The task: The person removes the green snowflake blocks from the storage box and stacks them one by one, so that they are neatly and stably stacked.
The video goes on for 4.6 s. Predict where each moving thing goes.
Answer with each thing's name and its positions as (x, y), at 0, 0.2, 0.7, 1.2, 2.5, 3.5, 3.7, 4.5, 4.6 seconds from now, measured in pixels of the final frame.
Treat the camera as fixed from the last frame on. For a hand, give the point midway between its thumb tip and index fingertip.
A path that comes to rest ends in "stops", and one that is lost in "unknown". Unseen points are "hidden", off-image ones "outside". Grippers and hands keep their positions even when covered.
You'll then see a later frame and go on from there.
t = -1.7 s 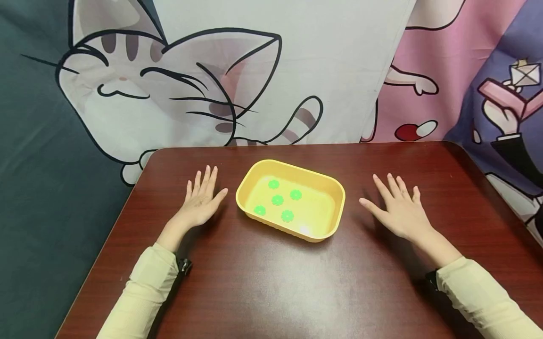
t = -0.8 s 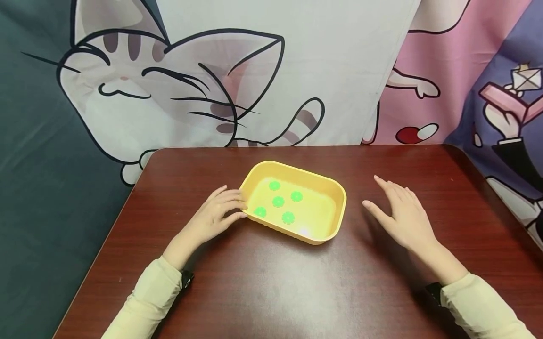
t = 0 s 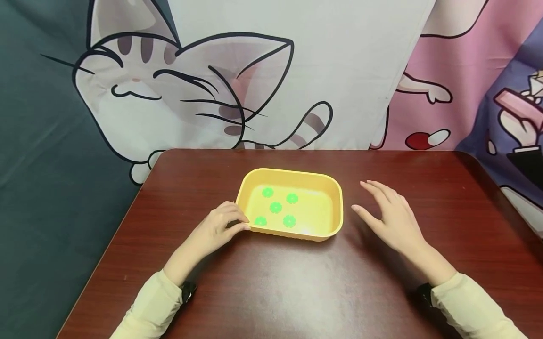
green snowflake block: (289, 221) (289, 221) (289, 221) (289, 221) (285, 221) (284, 225) (285, 225) (300, 204) (306, 199)
right hand: (359, 197) (354, 199) (333, 197) (293, 209) (284, 226) (283, 230) (283, 230) (300, 209) (306, 204)

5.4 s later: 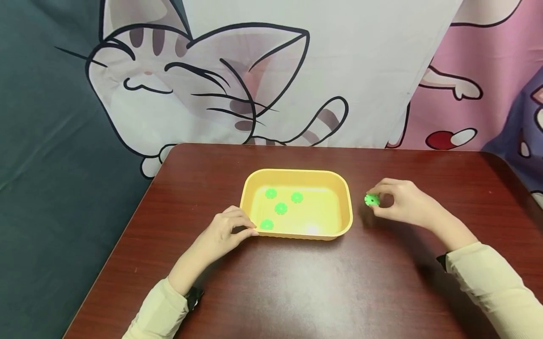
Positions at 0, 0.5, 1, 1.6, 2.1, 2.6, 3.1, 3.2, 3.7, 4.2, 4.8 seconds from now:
green snowflake block: (372, 200) (368, 214) (366, 217) stops
right hand: (370, 204) (367, 217) (365, 220) (363, 220) (364, 208) (340, 196) (303, 197) (296, 199) (278, 213) stops

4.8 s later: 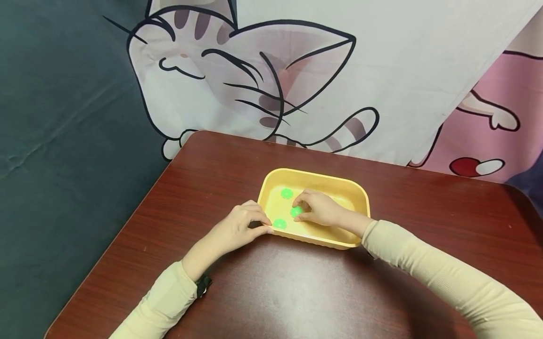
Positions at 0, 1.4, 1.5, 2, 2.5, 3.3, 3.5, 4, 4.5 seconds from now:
green snowflake block: (297, 212) (338, 198) (345, 198) (382, 199) (391, 213) (384, 231) stops
right hand: (293, 214) (336, 201) (344, 202) (380, 202) (390, 218) (381, 234) (381, 234) (380, 234) (384, 229)

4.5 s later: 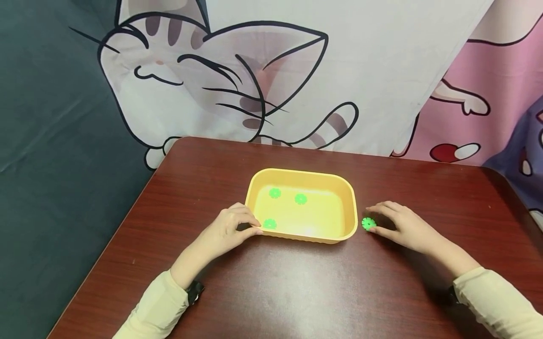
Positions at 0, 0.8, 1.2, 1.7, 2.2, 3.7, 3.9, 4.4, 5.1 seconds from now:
green snowflake block: (270, 223) (270, 223) (270, 223) (270, 223) (270, 223) (267, 225) (267, 224) (268, 213) (313, 197)
right hand: (370, 221) (334, 201) (296, 200) (268, 213) (267, 226) (266, 227) (266, 227) (269, 217) (315, 200)

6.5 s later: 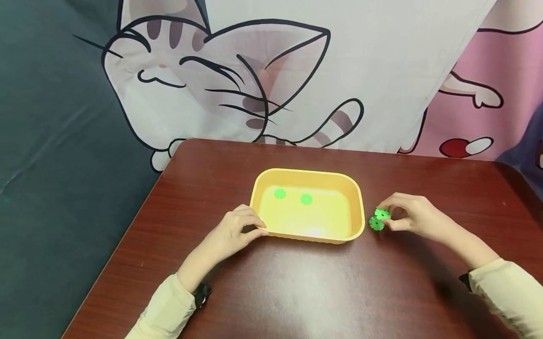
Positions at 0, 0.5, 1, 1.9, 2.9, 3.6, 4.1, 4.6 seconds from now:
green snowflake block: (383, 215) (378, 221) (377, 224) stops
right hand: (384, 219) (379, 225) (377, 227) (375, 226) (385, 211) (340, 183) (286, 181) (274, 197)

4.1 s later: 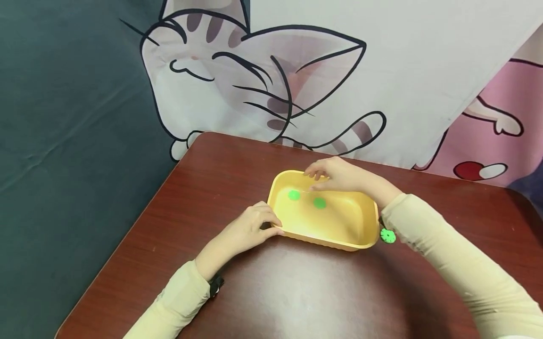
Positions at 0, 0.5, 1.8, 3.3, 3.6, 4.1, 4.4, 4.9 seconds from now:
green snowflake block: (294, 195) (294, 195) (292, 200) (294, 202) (295, 202) (300, 199) (308, 201) (359, 206)
right hand: (308, 183) (292, 198) (290, 203) (291, 205) (292, 205) (298, 203) (306, 205) (360, 212)

